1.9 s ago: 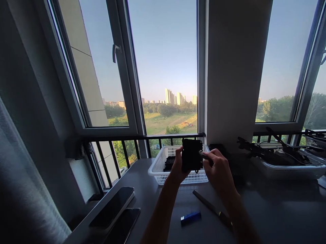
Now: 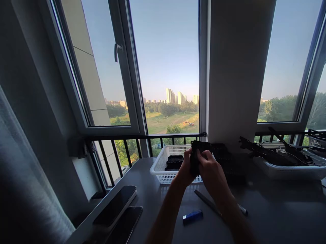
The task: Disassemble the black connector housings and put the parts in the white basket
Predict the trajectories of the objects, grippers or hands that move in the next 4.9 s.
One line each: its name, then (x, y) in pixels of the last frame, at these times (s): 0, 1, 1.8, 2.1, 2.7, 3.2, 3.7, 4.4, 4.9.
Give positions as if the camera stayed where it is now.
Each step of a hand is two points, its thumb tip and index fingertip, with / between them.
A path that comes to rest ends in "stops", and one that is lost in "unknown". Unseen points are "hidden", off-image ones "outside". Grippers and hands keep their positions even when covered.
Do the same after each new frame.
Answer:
black plastic connector housing: (199, 155) (194, 153) (200, 159) (190, 151) (201, 157) (194, 152) (196, 156) (198, 159) (199, 162)
gray cloth: hidden hidden hidden hidden hidden hidden (204, 155) (209, 146) hidden
left hand: (192, 148)/(199, 156) (186, 146)/(194, 153) (195, 148)/(207, 154) (182, 145)/(189, 149) (195, 148)/(206, 154) (185, 145)/(195, 147) (188, 145)/(201, 148) (198, 149)/(194, 145) (203, 152)/(197, 148)
right hand: (201, 163)/(194, 153) (196, 171)/(194, 179) (203, 159)/(195, 147) (192, 175)/(179, 170) (204, 160)/(198, 146) (196, 169)/(186, 167) (211, 159)/(201, 155) (212, 149)/(210, 147) (210, 150)/(210, 149)

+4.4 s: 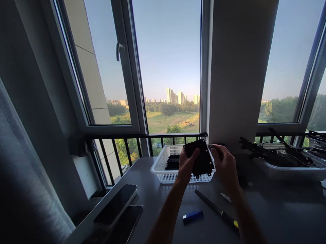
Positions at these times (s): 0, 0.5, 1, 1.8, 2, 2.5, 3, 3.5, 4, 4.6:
black plastic connector housing: (199, 159) (200, 161) (201, 162) (185, 156) (183, 166) (193, 193) (195, 194) (194, 209) (199, 189) (196, 184)
gray cloth: (210, 146) hidden hidden (223, 198) (217, 229) (208, 243) stops
left hand: (200, 149)/(195, 145) (205, 152)/(198, 148) (205, 152)/(199, 149) (181, 151)/(177, 151) (182, 168)/(177, 167) (182, 198)/(187, 194) (190, 195)/(192, 190) (188, 194)/(189, 193) (196, 203)/(198, 197) (192, 196)/(192, 191)
right hand: (214, 149)/(211, 147) (211, 150)/(211, 149) (211, 149)/(212, 151) (204, 183)/(201, 185) (196, 207)/(201, 209) (200, 194)/(196, 194) (211, 195)/(210, 190) (207, 200)/(208, 205) (203, 204)/(203, 199) (233, 209)/(232, 205)

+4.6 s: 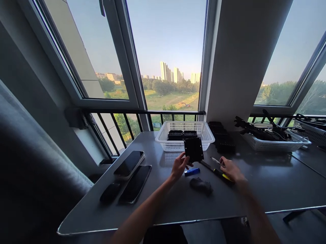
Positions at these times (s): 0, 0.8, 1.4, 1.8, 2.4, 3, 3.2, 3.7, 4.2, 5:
black plastic connector housing: (194, 150) (194, 152) (194, 151) (194, 152) (194, 153) (195, 154) (197, 155) (199, 157) (196, 156) (188, 155)
white marker pen: (218, 162) (209, 151) (205, 154) (204, 155) (205, 156) (207, 155) (208, 153) (208, 152) (216, 145) (210, 156)
left hand: (190, 157)/(191, 155) (191, 158)/(191, 157) (191, 158)/(191, 158) (192, 158)/(191, 159) (191, 157)/(191, 157) (192, 157)/(192, 160) (194, 159)/(194, 161) (195, 161)/(195, 163) (191, 159)/(191, 162) (182, 152)/(181, 159)
right hand: (221, 168)/(220, 165) (208, 151)/(207, 153) (201, 158)/(200, 159) (200, 159)/(200, 161) (201, 158)/(200, 158) (203, 155)/(202, 155) (204, 153)/(203, 152) (204, 152)/(203, 150) (211, 151)/(213, 143) (214, 164)/(211, 167)

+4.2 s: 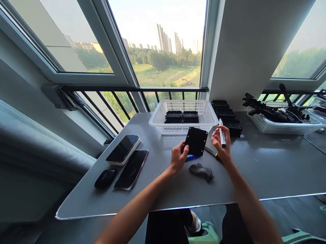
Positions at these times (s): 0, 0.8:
black plastic connector housing: (196, 142) (186, 141)
white marker pen: (222, 134) (211, 144)
left hand: (189, 145)/(190, 148) (178, 138)/(179, 144)
right hand: (213, 138)/(217, 129) (216, 149)/(211, 152)

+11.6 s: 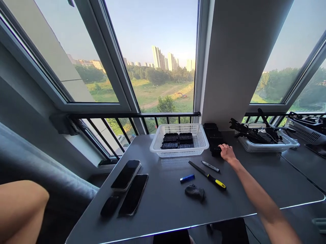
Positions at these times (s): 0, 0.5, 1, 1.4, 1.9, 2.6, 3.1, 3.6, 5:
black plastic connector housing: (218, 149) (220, 149) (212, 149) (203, 142) (187, 134) (186, 135) (188, 136) (188, 136) (192, 140)
blue lighter: (187, 178) (187, 178) (187, 178) (187, 178) (183, 178) (193, 144) (205, 137) (208, 137) (184, 144)
right hand: (224, 151)/(219, 147) (227, 153)/(222, 149) (214, 159)/(208, 155) (204, 153)/(198, 148) (186, 180)/(184, 179) (189, 148)/(190, 148) (199, 135)/(199, 140) (203, 133)/(201, 135) (186, 142)/(185, 148)

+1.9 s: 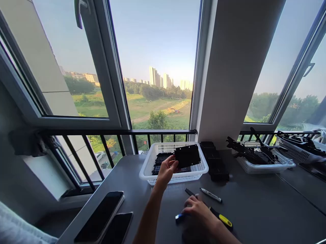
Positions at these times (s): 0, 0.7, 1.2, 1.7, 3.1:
black plastic connector housing: (187, 156) (186, 158) (189, 159) (188, 159) (193, 164)
blue lighter: (182, 216) (196, 169) (208, 160) (211, 160) (186, 170)
left hand: (180, 161)/(178, 156) (178, 162)/(177, 157) (179, 163)/(178, 157) (179, 164)/(178, 158) (181, 169)/(180, 164)
right hand: (184, 218)/(183, 216) (191, 174)/(192, 175) (201, 157)/(201, 163) (205, 155)/(202, 158) (188, 168)/(187, 176)

